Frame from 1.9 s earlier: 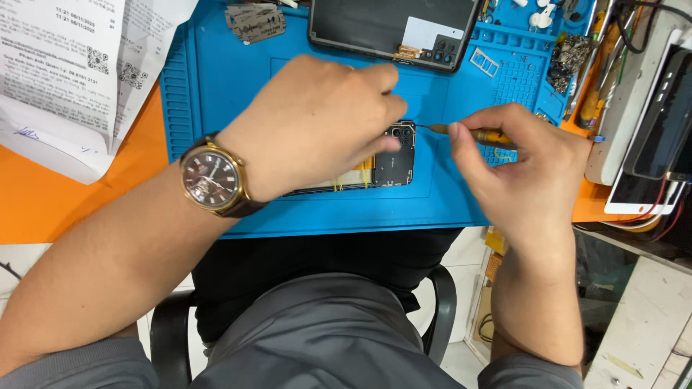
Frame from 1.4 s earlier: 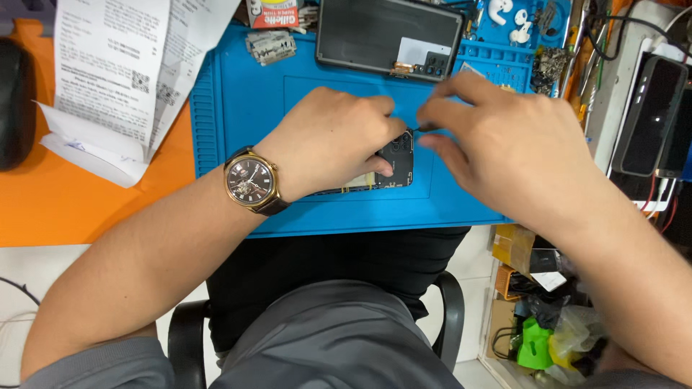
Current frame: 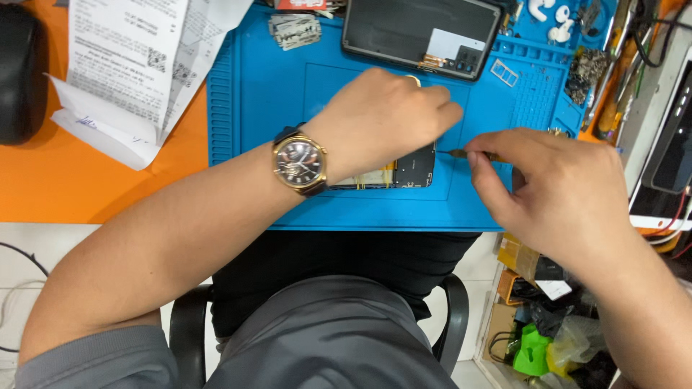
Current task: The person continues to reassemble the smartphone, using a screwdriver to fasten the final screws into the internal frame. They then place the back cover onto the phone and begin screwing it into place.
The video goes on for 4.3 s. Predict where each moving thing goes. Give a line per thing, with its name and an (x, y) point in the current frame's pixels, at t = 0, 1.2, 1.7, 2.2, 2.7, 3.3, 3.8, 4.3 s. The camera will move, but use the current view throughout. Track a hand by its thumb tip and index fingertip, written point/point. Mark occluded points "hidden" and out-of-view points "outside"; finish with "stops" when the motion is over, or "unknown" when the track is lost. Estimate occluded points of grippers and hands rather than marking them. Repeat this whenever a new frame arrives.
opened smartphone with yellow rubber bands: (376, 177) (385, 180) (385, 181) (386, 181) (388, 182) (386, 174) (391, 171) (391, 171)
yellow precision screwdriver: (476, 155) (449, 157) (447, 153) hidden hidden (453, 156) (455, 156) hidden
left hand: (414, 111)/(424, 123) (423, 110)/(425, 123) (430, 108)/(427, 124) (433, 111)/(431, 122) (430, 106)/(435, 113) (432, 102)/(441, 101) (446, 93)/(449, 96) (403, 57)/(415, 54)
right hand: (479, 153)/(472, 152) (451, 163)/(479, 175) (457, 151)/(477, 159) (476, 156)/(467, 150) (445, 158)/(496, 163) (466, 158)/(472, 159) (468, 161)/(464, 143) (478, 175)/(463, 144)

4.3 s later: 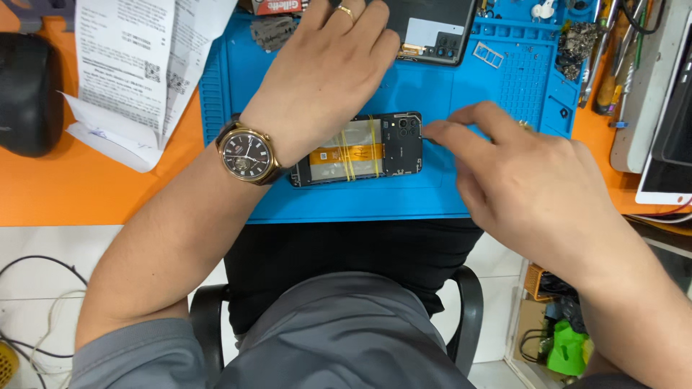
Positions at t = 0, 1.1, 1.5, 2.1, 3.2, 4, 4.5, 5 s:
opened smartphone with yellow rubber bands: (355, 149) (296, 134) (298, 135) (304, 131) (351, 153) (351, 153) (351, 151) (354, 148)
yellow precision screwdriver: hidden (424, 166) (431, 178) (431, 178) (426, 173) (404, 169) hidden hidden
left hand: (371, 46)/(381, 42) (433, 117)/(416, 126) (434, 122)/(414, 134) (437, 134)/(420, 138) (360, 56)/(357, 65) (380, 57)/(361, 50) (372, 204)/(375, 166) (375, 195)/(384, 171)
right hand: (452, 155)/(437, 125) (430, 171)/(440, 169) (425, 177)/(438, 181) (423, 176)/(443, 187) (425, 176)/(436, 175) (411, 174)/(426, 177) (405, 178)/(405, 177) (415, 193)/(411, 162)

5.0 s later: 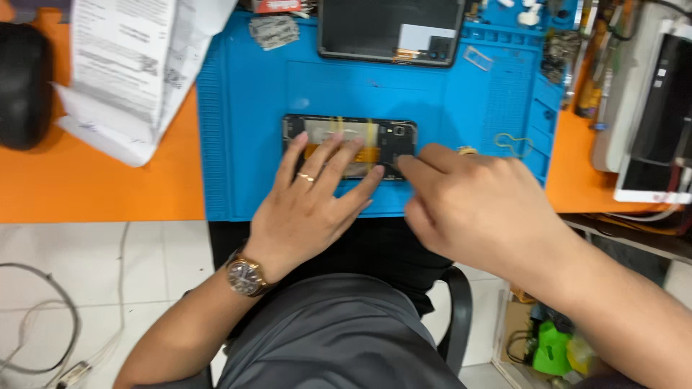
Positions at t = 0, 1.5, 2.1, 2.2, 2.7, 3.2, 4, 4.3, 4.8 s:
yellow precision screwdriver: hidden (407, 176) (391, 181) hidden hidden hidden (428, 181) (429, 185) (417, 184)
left hand: (371, 193)/(380, 169) (366, 141)/(367, 147) (349, 74)/(351, 74) (346, 77)/(352, 74) (360, 188)/(361, 160) (361, 184)/(366, 156) (371, 164)/(371, 169) (388, 167)/(386, 148) (347, 48)/(341, 55)
right hand: (411, 189)/(406, 160) (415, 184)/(414, 178) (393, 193)/(413, 192) (384, 197)/(430, 209) (405, 190)/(389, 182) (403, 198)/(391, 175) (437, 189)/(440, 185) (426, 193)/(451, 197) (418, 195)/(460, 217)

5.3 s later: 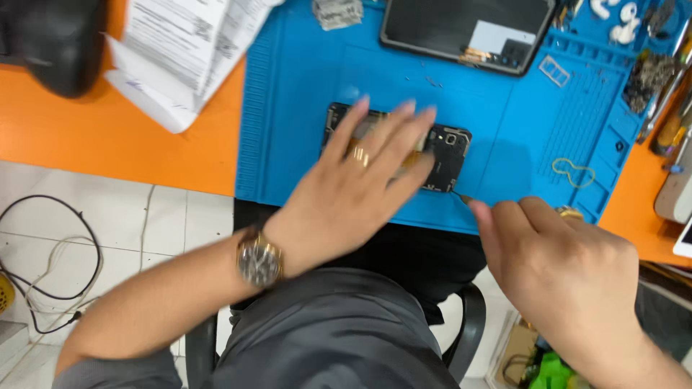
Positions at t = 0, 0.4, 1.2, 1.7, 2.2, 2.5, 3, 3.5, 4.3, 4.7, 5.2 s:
opened smartphone with yellow rubber bands: (398, 147) (393, 145) (398, 142) (383, 136) (381, 137) (383, 135) (394, 143) (394, 143) (394, 143) (397, 140) (415, 181)
yellow precision screwdriver: (467, 200) (473, 203) (488, 210) (541, 199) (511, 197) (508, 195) (510, 196) (577, 209) (646, 160) (637, 169) (637, 169)
left hand: (409, 180)/(429, 150) (430, 229)/(445, 175) (447, 187)/(448, 181) (451, 165)/(450, 178) (456, 178)/(453, 174) (465, 184)/(466, 181) (408, 36)/(416, 52) (370, 130)/(379, 114) (369, 171)/(356, 132) (389, 169)/(393, 99) (426, 191)/(403, 168)
right hand: (473, 214)/(512, 241) (481, 227)/(464, 198) (509, 224)/(506, 216) (529, 189)/(532, 187) (494, 180)/(498, 182) (495, 178)/(498, 182) (497, 182)/(499, 184) (563, 198)/(560, 195) (615, 181)/(610, 187) (437, 178)/(481, 115) (443, 188)/(489, 189)

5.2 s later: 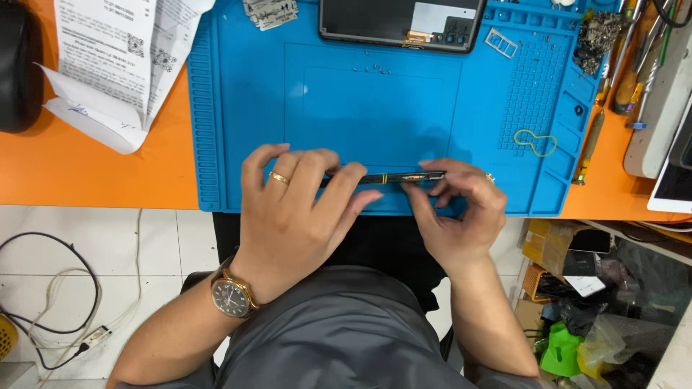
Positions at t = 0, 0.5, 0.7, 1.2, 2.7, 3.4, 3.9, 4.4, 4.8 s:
opened smartphone with yellow rubber bands: (378, 179) (379, 183) (379, 184) (383, 185) (248, 130) (316, 144) (281, 132) (222, 136) (176, 114)
left hand: (382, 189)/(357, 170) (379, 187)/(359, 179) (370, 178)/(359, 182) (358, 163)/(356, 184) (239, 159)/(215, 142) (300, 180)/(284, 159) (275, 172)/(254, 156) (229, 178)/(190, 163) (181, 162)/(146, 150)
right hand: (408, 183)/(447, 179) (412, 184)/(446, 191) (408, 186)/(444, 193) (397, 184)/(444, 199) (450, 106)/(450, 78) unknown

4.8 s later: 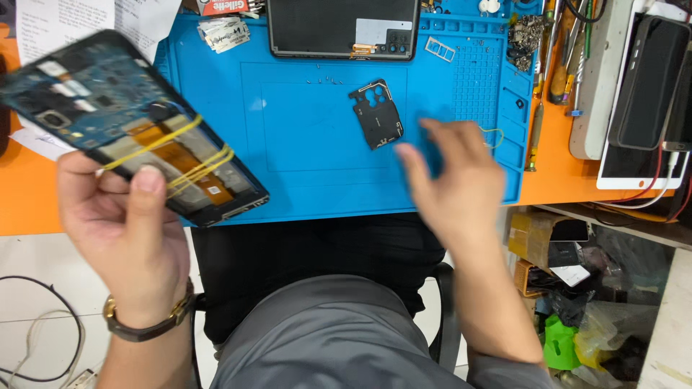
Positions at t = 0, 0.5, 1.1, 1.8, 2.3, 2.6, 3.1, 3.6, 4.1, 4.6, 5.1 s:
opened smartphone with yellow rubber bands: (141, 130) (105, 127) (190, 125) (301, 155) (302, 162) (302, 158) (300, 157) (295, 159) (299, 153) (302, 163) (313, 168)
yellow precision screwdriver: (535, 132) (535, 132) (535, 132) (567, 135) (442, 170) (415, 147) (388, 156) (369, 140) (355, 150) (373, 163) (383, 153)
black motherboard cover plate: (376, 113) (360, 52) (314, 34) (314, 34) (314, 34) (314, 34) (314, 34) (314, 34) (314, 34) hidden hidden
left hand: (148, 174)/(114, 166) (121, 168)/(87, 159) (205, 172)/(154, 113) (301, 220)/(257, 161) (277, 220)/(269, 197) (364, 191)/(352, 162) (362, 183)/(354, 159) (349, 180)/(351, 163) (347, 177)/(352, 160) (347, 147)/(349, 155) (311, 86)/(291, 91)
right hand: (402, 146)/(420, 121) (380, 63)/(387, 40) (612, 55)/(599, 60) (580, 134)/(573, 133) (425, 163)/(424, 175) (412, 145)/(421, 136) (371, 147)/(388, 146) (376, 161)/(374, 108) (382, 158)/(365, 136) (388, 173)/(388, 163) (390, 158)/(397, 154)

